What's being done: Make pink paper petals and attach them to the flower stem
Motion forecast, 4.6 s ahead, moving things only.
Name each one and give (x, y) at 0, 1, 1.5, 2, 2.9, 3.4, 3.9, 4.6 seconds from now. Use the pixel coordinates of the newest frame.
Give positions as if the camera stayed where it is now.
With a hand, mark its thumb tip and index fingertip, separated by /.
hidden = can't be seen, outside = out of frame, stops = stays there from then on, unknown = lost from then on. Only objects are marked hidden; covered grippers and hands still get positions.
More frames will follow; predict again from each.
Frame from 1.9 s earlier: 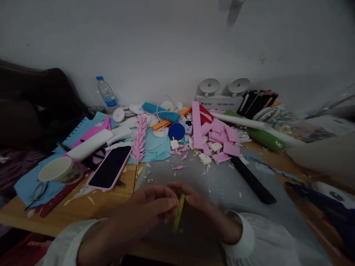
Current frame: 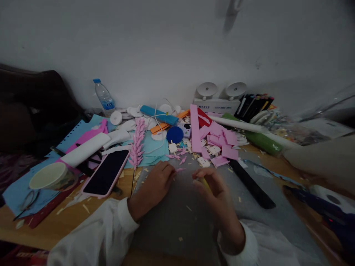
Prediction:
yellow tape roll: (206, 186) (205, 198) (204, 200) (204, 199) (212, 190) (207, 190) stops
pink paper flower stem: (138, 144) (138, 144) (137, 145) (136, 137) (205, 142) (196, 147) (195, 150) (195, 150)
small pink paper petal: (180, 170) (185, 190) (181, 196) (181, 195) (188, 182) (185, 182) stops
left hand: (176, 174)/(176, 177) (176, 191)/(179, 195) (145, 178)/(140, 182) (125, 161)/(128, 167) (178, 183)/(182, 192) (181, 191)/(181, 202) (182, 188)/(183, 203) (178, 187)/(179, 205)
right hand: (194, 181)/(200, 179) (189, 191)/(196, 192) (187, 194)/(195, 195) (187, 192)/(195, 193) (195, 185)/(203, 185) (193, 185)/(197, 186) stops

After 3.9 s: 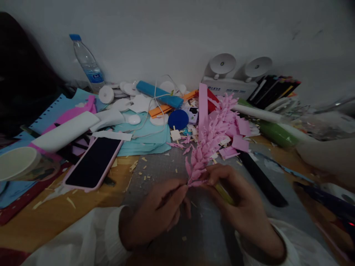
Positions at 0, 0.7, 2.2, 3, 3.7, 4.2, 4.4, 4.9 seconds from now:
pink paper flower stem: (212, 140) (210, 140) (230, 124) (226, 134) (239, 132) (230, 132) (229, 131) (231, 128)
left hand: (190, 186)/(190, 204) (184, 183)/(184, 204) (183, 192)/(186, 197) (183, 192)/(186, 193) (181, 194)/(191, 197) (179, 191)/(185, 205) (177, 193)/(186, 201) (174, 193)/(183, 196)
right hand: (204, 185)/(210, 187) (204, 185)/(210, 184) (190, 186)/(191, 188) (188, 185)/(189, 190) (185, 188)/(185, 196) (190, 190)/(188, 204) (190, 193)/(190, 204) (192, 194)/(192, 193)

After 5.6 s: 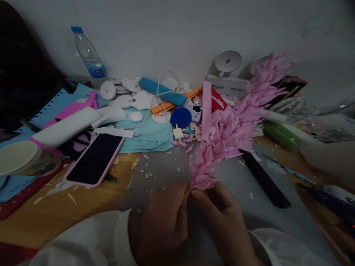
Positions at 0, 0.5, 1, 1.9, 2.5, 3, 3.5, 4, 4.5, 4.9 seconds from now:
pink paper flower stem: (239, 126) (239, 131) (250, 132) (273, 137) (276, 148) (266, 132) (264, 127) (263, 131) (260, 132) (266, 136)
left hand: (180, 194)/(189, 196) (180, 195)/(190, 201) (186, 206)/(193, 208) (186, 200)/(184, 235) (200, 190)/(190, 210) (186, 202)/(194, 196) (185, 200)/(197, 194) (185, 202)/(196, 191) (191, 194)/(194, 195) (189, 187)/(191, 199)
right hand: (192, 190)/(194, 191) (188, 191)/(190, 186) (190, 195)/(193, 189) (190, 207)/(197, 211) (192, 201)/(198, 199) (195, 194)/(198, 195) (194, 194)/(195, 190) (194, 196)/(197, 191) (191, 198)/(195, 198) (197, 190)/(200, 191)

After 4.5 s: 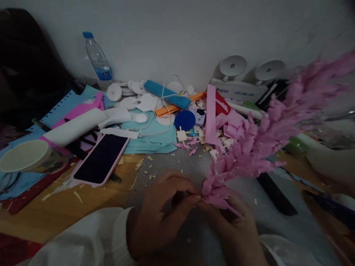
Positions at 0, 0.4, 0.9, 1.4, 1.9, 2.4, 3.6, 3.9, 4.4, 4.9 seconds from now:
pink paper flower stem: (267, 137) (273, 141) (283, 178) (275, 159) (278, 174) (275, 129) (245, 139) (246, 136) (237, 137) (246, 135)
left hand: (196, 196)/(199, 197) (194, 189)/(195, 201) (202, 202)/(202, 197) (202, 192)/(195, 199) (197, 192)/(200, 195) (201, 192)/(197, 203) (192, 182)/(195, 197) (194, 188)/(197, 192) (187, 182)/(192, 194) (194, 182)/(192, 204)
right hand: (196, 200)/(200, 200) (201, 192)/(204, 194) (206, 200)/(206, 206) (200, 196)/(205, 209) (201, 196)/(205, 206) (198, 195)/(201, 188) (200, 190)/(200, 193) (201, 189)/(201, 195) (195, 191)/(195, 191) (195, 188)/(194, 195)

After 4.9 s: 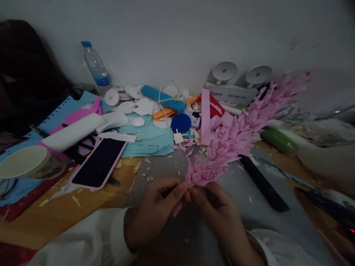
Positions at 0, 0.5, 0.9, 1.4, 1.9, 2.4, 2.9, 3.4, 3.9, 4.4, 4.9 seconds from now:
yellow tape roll: hidden hidden hidden (201, 219) (203, 217) (195, 229) (186, 206) (148, 166) (147, 170) (151, 173) (163, 179)
pink paper flower stem: (236, 137) (260, 132) (268, 146) (253, 92) (332, 98) (260, 65) (183, 110) (165, 121) (166, 124) (174, 123) (195, 137)
small pink paper petal: (189, 153) (189, 153) (189, 153) (189, 153) (189, 153) (189, 153) (189, 153) (189, 153) (186, 153) (209, 170) (194, 185)
left hand: (189, 183)/(188, 204) (198, 188)/(194, 208) (195, 193)/(195, 196) (195, 194)/(193, 218) (203, 213)/(195, 231) (192, 202)/(196, 206) (187, 176)/(183, 176) (165, 171)/(169, 173) (162, 175)/(165, 179) (165, 180)/(170, 187) (174, 186)/(178, 202)
right hand: (191, 189)/(190, 196) (196, 192)/(193, 198) (193, 188)/(191, 192) (212, 195)/(205, 178) unknown

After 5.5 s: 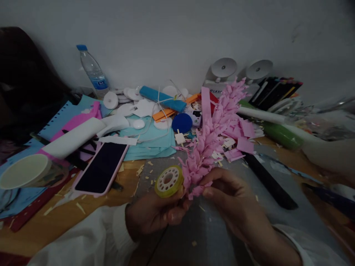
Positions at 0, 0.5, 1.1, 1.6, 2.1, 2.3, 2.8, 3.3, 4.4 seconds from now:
yellow tape roll: (169, 181) (168, 183) (169, 185) (168, 189) (161, 183) (155, 182) outside outside hidden
pink paper flower stem: (211, 139) (210, 139) (211, 137) (206, 140) (207, 132) (192, 121) (225, 88) (223, 131) (259, 133)
small pink paper petal: (199, 190) (196, 191) (196, 196) (197, 201) (192, 191) (194, 174) (208, 211) hidden hidden
left hand: (184, 190)/(188, 200) (183, 190)/(189, 202) (184, 192)/(194, 207) (181, 199)/(194, 219) (177, 191)/(179, 206) (177, 191)/(177, 189) (180, 211)/(181, 221) (191, 230)/(192, 254) (206, 228)/outside
right hand: (201, 190)/(202, 187) (197, 189)/(197, 186) (197, 196)/(198, 193) (197, 195)/(196, 199) (198, 189)/(197, 181) (210, 205)/(216, 188) outside outside (200, 228)/(206, 232)

